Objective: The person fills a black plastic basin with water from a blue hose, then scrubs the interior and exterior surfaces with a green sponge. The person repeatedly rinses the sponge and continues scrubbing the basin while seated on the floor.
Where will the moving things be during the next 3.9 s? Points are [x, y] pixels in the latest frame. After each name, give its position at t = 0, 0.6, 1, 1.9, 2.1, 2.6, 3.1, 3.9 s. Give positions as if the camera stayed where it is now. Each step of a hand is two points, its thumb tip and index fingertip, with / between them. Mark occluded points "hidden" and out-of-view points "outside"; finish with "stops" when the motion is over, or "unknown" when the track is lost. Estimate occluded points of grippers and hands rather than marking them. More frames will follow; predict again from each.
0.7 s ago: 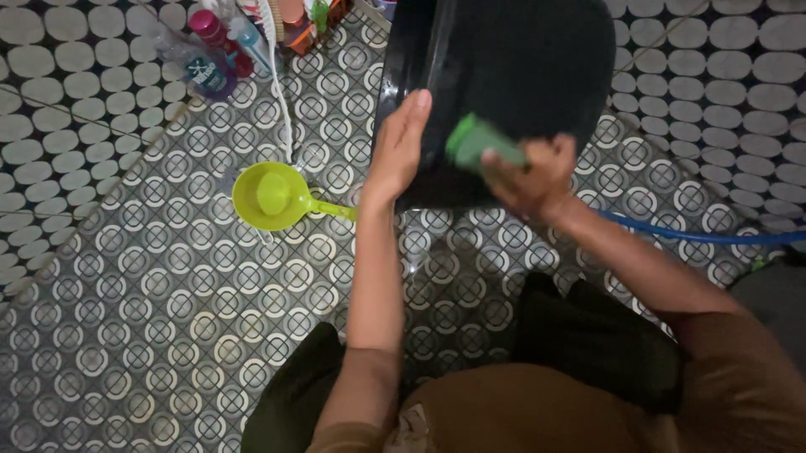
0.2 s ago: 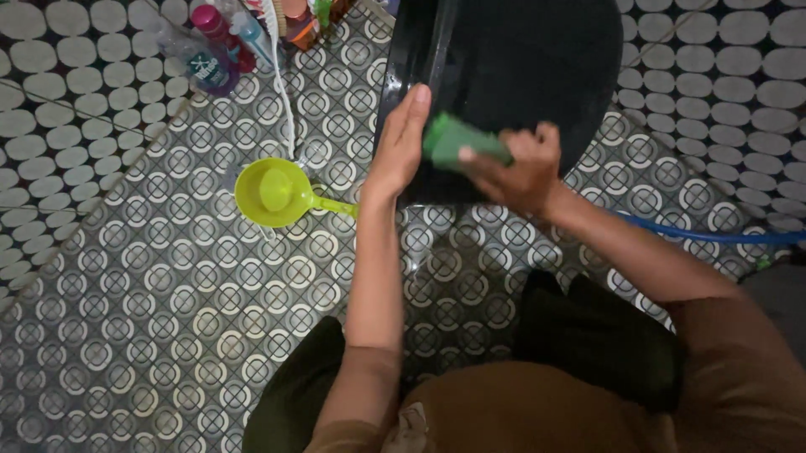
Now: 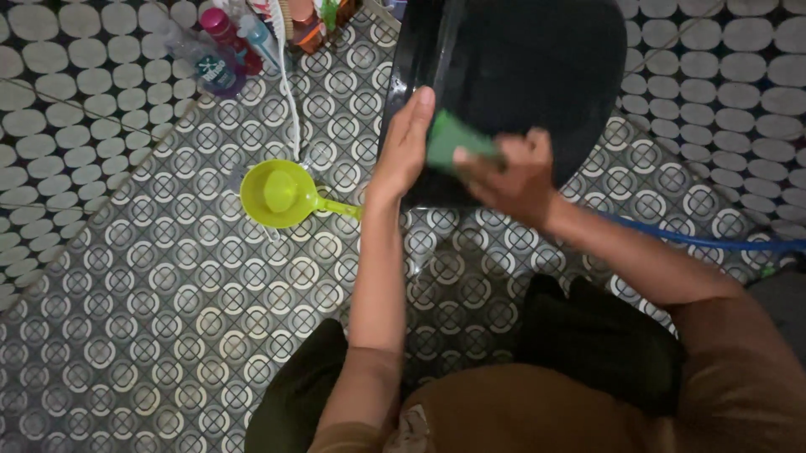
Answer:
black plastic basin: [504, 86] [501, 86] [497, 88] [504, 84] [503, 87] [501, 83] [485, 73] [482, 79]
green scrubbing sponge: [465, 147] [471, 177] [495, 140] [514, 159] [545, 130] [551, 121] [586, 50] [535, 75]
left hand: [423, 96]/[431, 89] [427, 96]/[438, 98] [422, 91]/[436, 96] [423, 88]/[434, 98] [421, 91]/[422, 84] [404, 86]/[421, 92] [396, 78]/[411, 73] [374, 110]/[372, 115]
right hand: [465, 178]/[455, 157] [478, 201]/[463, 188] [492, 172]/[489, 150] [516, 180]/[513, 161] [532, 164]/[540, 142] [534, 160]/[544, 140] [566, 101]/[581, 66] [523, 112]/[536, 72]

